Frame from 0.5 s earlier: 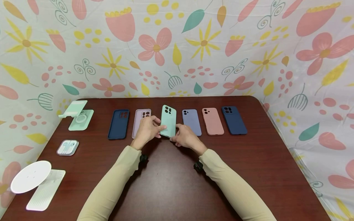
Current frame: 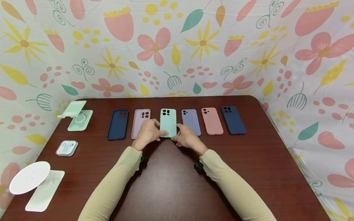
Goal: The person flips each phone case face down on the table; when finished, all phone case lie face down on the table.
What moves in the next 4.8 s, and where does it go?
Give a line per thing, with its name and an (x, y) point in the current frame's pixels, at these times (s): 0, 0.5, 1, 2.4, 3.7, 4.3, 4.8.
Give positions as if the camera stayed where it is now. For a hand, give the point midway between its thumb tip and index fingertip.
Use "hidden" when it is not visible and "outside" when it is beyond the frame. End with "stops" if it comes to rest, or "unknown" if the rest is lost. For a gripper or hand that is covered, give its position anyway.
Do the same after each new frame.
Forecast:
left hand: (170, 130) (170, 132) (169, 131) (142, 127) (146, 128) (148, 127) (152, 126)
right hand: (179, 131) (180, 131) (180, 130) (153, 131) (154, 134) (154, 130) (155, 129)

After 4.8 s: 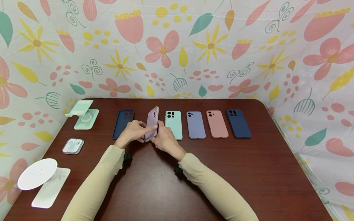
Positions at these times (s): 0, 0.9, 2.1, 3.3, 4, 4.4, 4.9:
left hand: (157, 127) (156, 127) (146, 127) (149, 131) (144, 127) (130, 125) (121, 127)
right hand: (160, 130) (156, 129) (155, 136) (160, 137) (158, 133) (145, 133) (133, 133)

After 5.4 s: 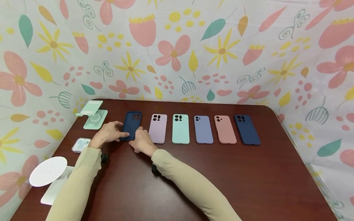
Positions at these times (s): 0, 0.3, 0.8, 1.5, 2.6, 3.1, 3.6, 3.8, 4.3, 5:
left hand: (131, 129) (131, 129) (133, 130) (136, 130) (138, 129) (138, 127) (135, 124) (133, 125) (130, 126) (131, 130)

